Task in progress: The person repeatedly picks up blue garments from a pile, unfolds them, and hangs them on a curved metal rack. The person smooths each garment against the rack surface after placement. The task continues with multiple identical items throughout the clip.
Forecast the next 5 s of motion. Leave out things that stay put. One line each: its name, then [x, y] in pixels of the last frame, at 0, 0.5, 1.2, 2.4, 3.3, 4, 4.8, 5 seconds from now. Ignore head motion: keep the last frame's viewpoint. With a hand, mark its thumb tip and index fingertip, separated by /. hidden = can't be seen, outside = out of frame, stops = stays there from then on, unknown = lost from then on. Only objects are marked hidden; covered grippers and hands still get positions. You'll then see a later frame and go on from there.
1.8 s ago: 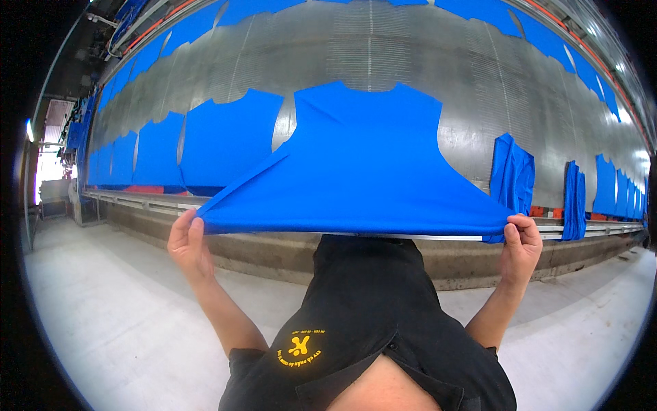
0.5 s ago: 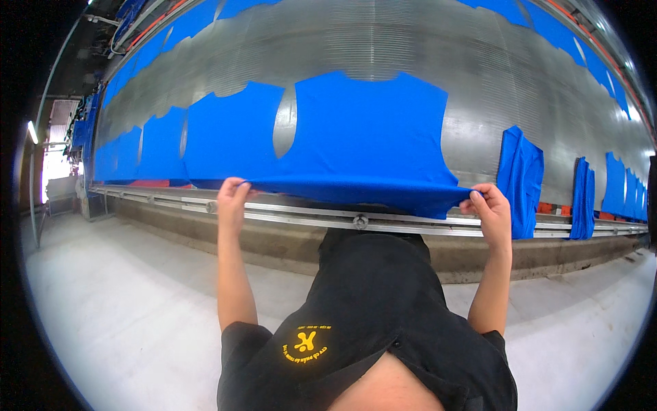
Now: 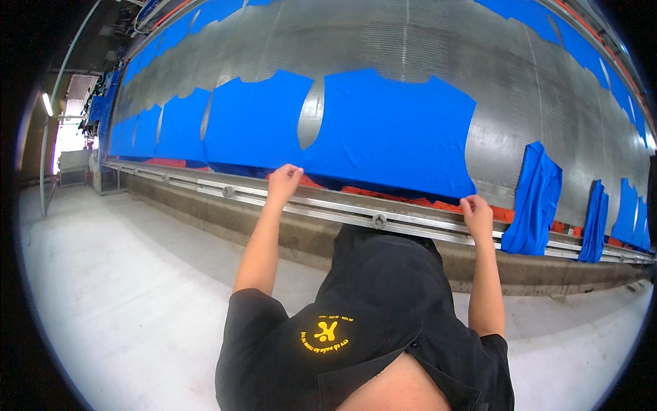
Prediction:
blue shirt panel: [534, 200] [534, 200] [534, 200] [534, 200] [534, 200] [532, 200] [545, 214] [554, 231]
left hand: [302, 171]/[296, 172] [294, 162]/[291, 165] [292, 165]/[288, 162] [446, 212]/[461, 188] [455, 146]/[450, 116] [496, 200]/[485, 200] [505, 202]/[505, 201] [511, 201]/[510, 201]
right hand: [462, 202]/[467, 201] [473, 190]/[474, 194] [479, 190]/[478, 189] [480, 198]/[480, 197] [495, 253]/[498, 249] [542, 225]/[546, 222] [574, 221]/[563, 217] [588, 224]/[581, 221]

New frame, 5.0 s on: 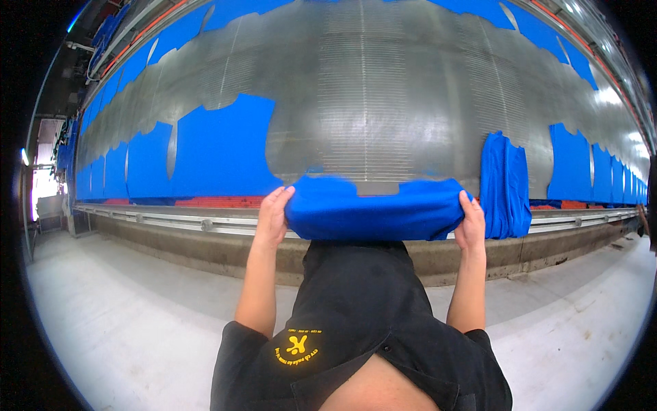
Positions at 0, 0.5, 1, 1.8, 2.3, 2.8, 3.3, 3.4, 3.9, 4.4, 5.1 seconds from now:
blue shirt panel: [374, 211] [364, 155] [368, 154] [365, 160] stops
left hand: [291, 187]/[295, 187] [255, 95]/[262, 98] [288, 114]/[293, 122] [284, 126]/[288, 132] [286, 129]/[290, 134] [286, 132]/[290, 138] unknown
right hand: [464, 192]/[454, 189] [472, 108]/[465, 107] [438, 123]/[435, 127] [439, 135]/[435, 137] [440, 137]/[436, 140] [440, 138]/[436, 141] [440, 139]/[436, 143] [440, 139]/[436, 143] stops

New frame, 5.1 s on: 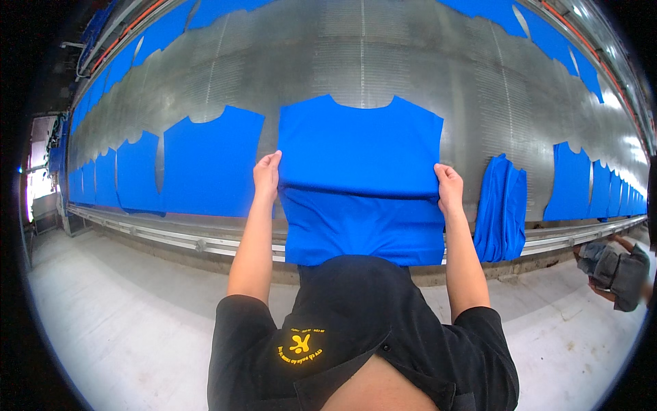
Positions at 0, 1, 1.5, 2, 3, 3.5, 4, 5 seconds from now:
blue shirt panel: [361, 183] [361, 191] [357, 231] [355, 225] [359, 201] [360, 221] [356, 212] [354, 163]
left hand: [278, 151]/[282, 155] [297, 268]/[299, 266] [225, 283]/[232, 258] [198, 264]/[196, 256] [186, 267]/[181, 247] [210, 285]/[207, 275] [219, 261]/[219, 254] [269, 156]/[264, 154]
right hand: [437, 165]/[433, 167] [432, 267]/[430, 272] [508, 273]/[502, 266] [517, 258]/[520, 255] [519, 273]/[529, 245] [493, 284]/[496, 278] [482, 266]/[483, 262] [429, 225]/[433, 229]

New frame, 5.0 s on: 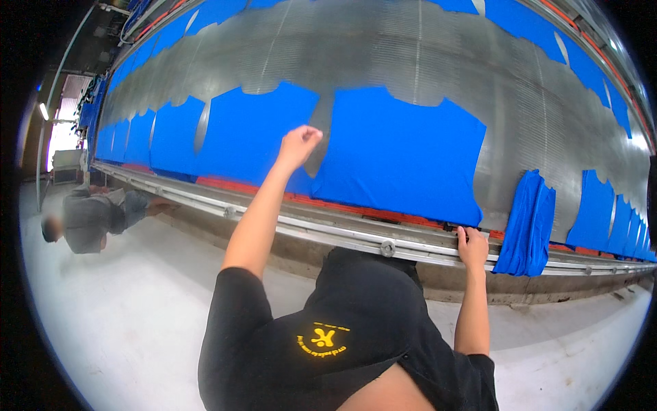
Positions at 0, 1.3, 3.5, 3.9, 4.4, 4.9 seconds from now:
blue shirt panel: [528, 223] [528, 223] [532, 241] [544, 245] [548, 245] [553, 252]
left hand: [320, 134]/[315, 133] [386, 126]/[380, 97] [503, 254]/[493, 243] [491, 234]/[492, 227] [489, 234]/[493, 232] [497, 240]/[497, 240]
right hand: [462, 229]/[465, 234] [446, 285]/[445, 286] [560, 259]/[551, 250] [576, 257]/[571, 253] [577, 251]/[570, 246] [579, 255]/[575, 256]

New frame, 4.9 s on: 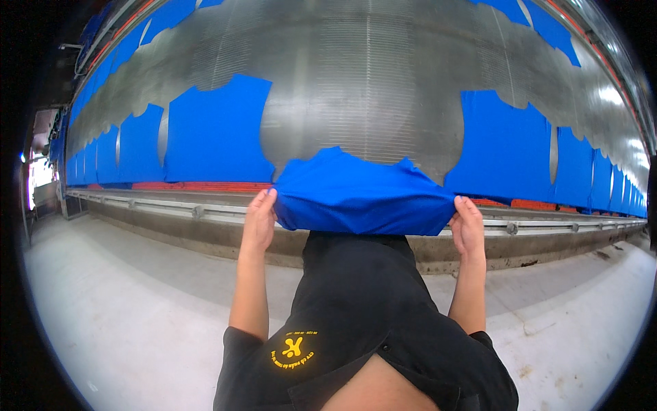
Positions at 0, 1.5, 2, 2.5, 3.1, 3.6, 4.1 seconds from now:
blue shirt panel: [364, 195] [363, 139] [363, 144] [364, 149] stops
left hand: [273, 190]/[278, 191] [282, 105]/[288, 111] [282, 112]/[288, 118] [281, 113]/[286, 118] [282, 116]/[287, 122] [284, 118]/[288, 126] [284, 120]/[287, 128]
right hand: [460, 199]/[453, 201] [450, 123]/[446, 123] [450, 128]/[445, 128] unknown

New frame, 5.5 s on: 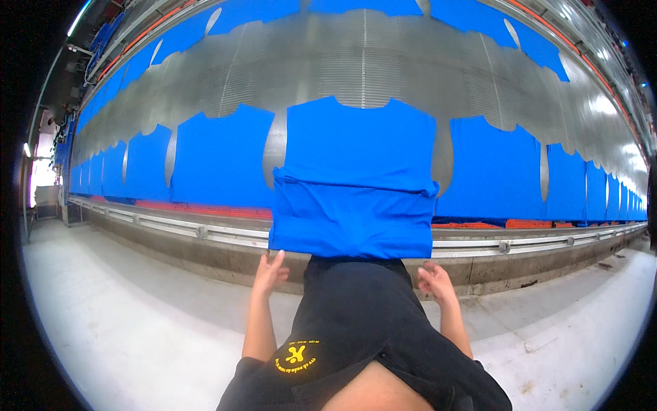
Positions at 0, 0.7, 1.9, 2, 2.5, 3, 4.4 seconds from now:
blue shirt panel: [356, 178] [354, 187] [356, 188] [357, 184] [360, 189] [359, 176] [491, 167]
left hand: [281, 251]/[278, 255] [218, 226]/[209, 209] [245, 216]/[242, 214] [241, 219]/[238, 221] [223, 243]/[219, 242] [242, 216]/[240, 207] [436, 232]/[444, 207]
right hand: [423, 265]/[420, 272] [486, 242]/[491, 226] [455, 234]/[457, 231] [458, 235]/[460, 232] [478, 246]/[479, 244] [463, 229]/[461, 224] [449, 208]/[454, 204]

